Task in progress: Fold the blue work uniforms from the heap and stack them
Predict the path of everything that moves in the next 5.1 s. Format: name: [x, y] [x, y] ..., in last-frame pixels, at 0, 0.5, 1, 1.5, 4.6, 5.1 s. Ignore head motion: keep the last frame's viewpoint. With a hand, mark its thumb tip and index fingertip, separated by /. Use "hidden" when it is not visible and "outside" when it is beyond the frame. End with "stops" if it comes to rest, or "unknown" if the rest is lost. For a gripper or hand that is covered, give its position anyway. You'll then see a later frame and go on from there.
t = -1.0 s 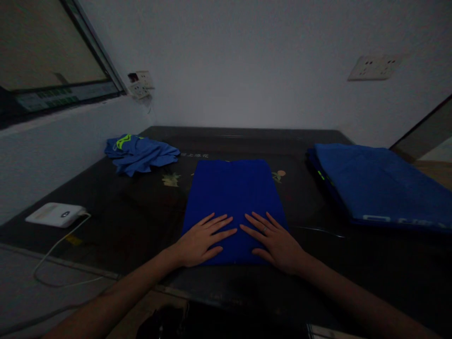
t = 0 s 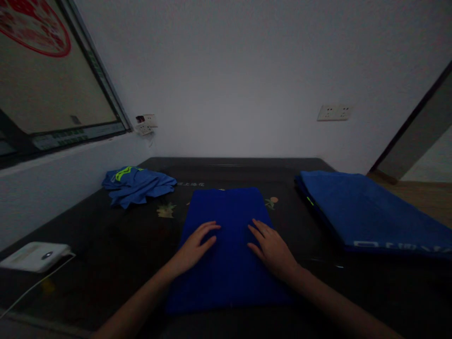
folded dark blue uniform: [230, 237] [230, 237] [229, 240] [231, 242] [376, 212] [376, 212]
left hand: [215, 234]/[220, 225] [202, 217]/[202, 208] [199, 206]/[197, 207] [198, 209]/[199, 201] [140, 199]/[136, 190] [162, 198]/[167, 195]
right hand: [247, 242]/[246, 225] [252, 213]/[254, 204] [278, 236]/[273, 223] [280, 275]/[277, 237] unknown

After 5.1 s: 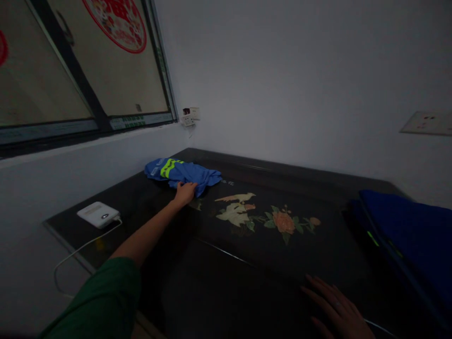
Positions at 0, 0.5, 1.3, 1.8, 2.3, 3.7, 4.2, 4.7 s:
light blue work shirt with reflective stripe: [182, 174] [230, 220] [262, 249] [300, 275] outside outside outside outside
left hand: [194, 190]/[199, 188] [268, 248]/[274, 248] [274, 249]/[277, 244] [222, 192]/[221, 200] [242, 200]/[238, 196] [204, 209]/[201, 205] [218, 231]/[213, 231] [209, 231]/[204, 230]

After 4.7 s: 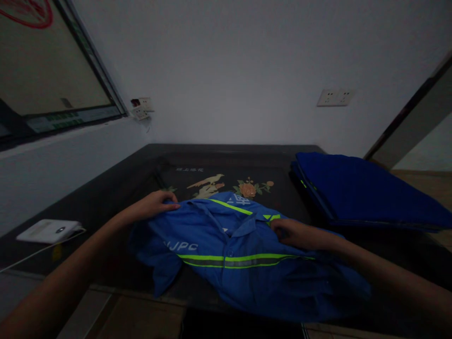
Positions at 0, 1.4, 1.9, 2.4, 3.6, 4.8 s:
light blue work shirt with reflective stripe: [239, 261] hidden outside [254, 135] stops

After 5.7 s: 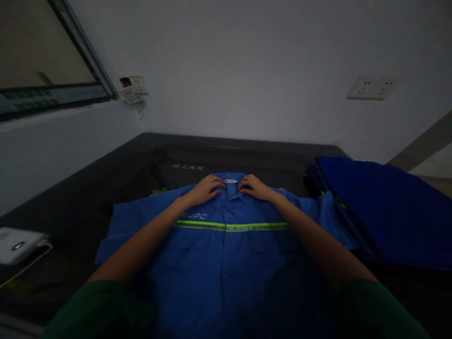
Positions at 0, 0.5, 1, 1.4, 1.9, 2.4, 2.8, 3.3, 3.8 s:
light blue work shirt with reflective stripe: [227, 259] [228, 262] [228, 264] [228, 263] [228, 261] [226, 260] [229, 250] [228, 247] [227, 246]
left hand: [220, 190]/[225, 188] [233, 212]/[235, 203] [226, 202]/[233, 201] [214, 193]/[220, 187] [192, 182]/[194, 179] [190, 179]/[188, 184] [194, 174]/[193, 176] [203, 173]/[205, 173] [247, 182]/[245, 182]
right hand: [240, 192]/[238, 192] [242, 184]/[240, 186] [244, 189]/[241, 188] [237, 189]/[233, 188] [259, 183]/[257, 181] [271, 179]/[272, 179] [267, 174]/[268, 176] [258, 178]/[258, 176] [244, 169]/[244, 165]

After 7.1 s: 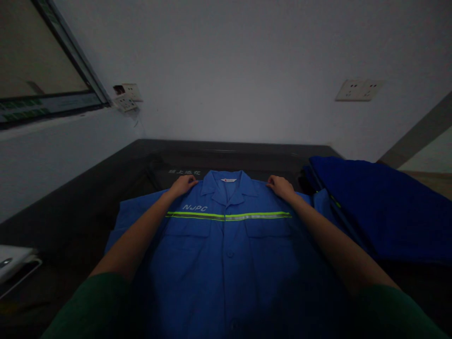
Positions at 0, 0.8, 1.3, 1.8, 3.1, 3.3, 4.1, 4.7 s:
light blue work shirt with reflective stripe: [227, 251] [224, 249] [224, 249] [224, 252] [225, 253] [224, 250] [222, 242] [222, 242]
left hand: [198, 182]/[195, 184] [200, 187]/[200, 180] [199, 184]/[198, 178] [142, 198]/[141, 194] [209, 191]/[205, 180] [209, 191]/[205, 180] [200, 184]/[198, 176] [200, 181]/[199, 174]
right hand: [269, 185]/[270, 184] [251, 187]/[249, 180] [252, 188]/[249, 179] [314, 198]/[312, 194] [329, 193]/[313, 184] unknown

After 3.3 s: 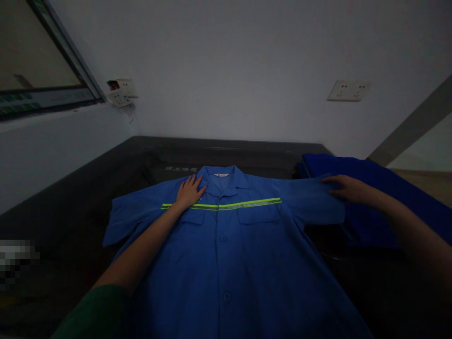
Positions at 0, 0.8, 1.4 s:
left hand: [205, 187]/[201, 176] [196, 181]/[194, 173] [196, 178]/[195, 170]

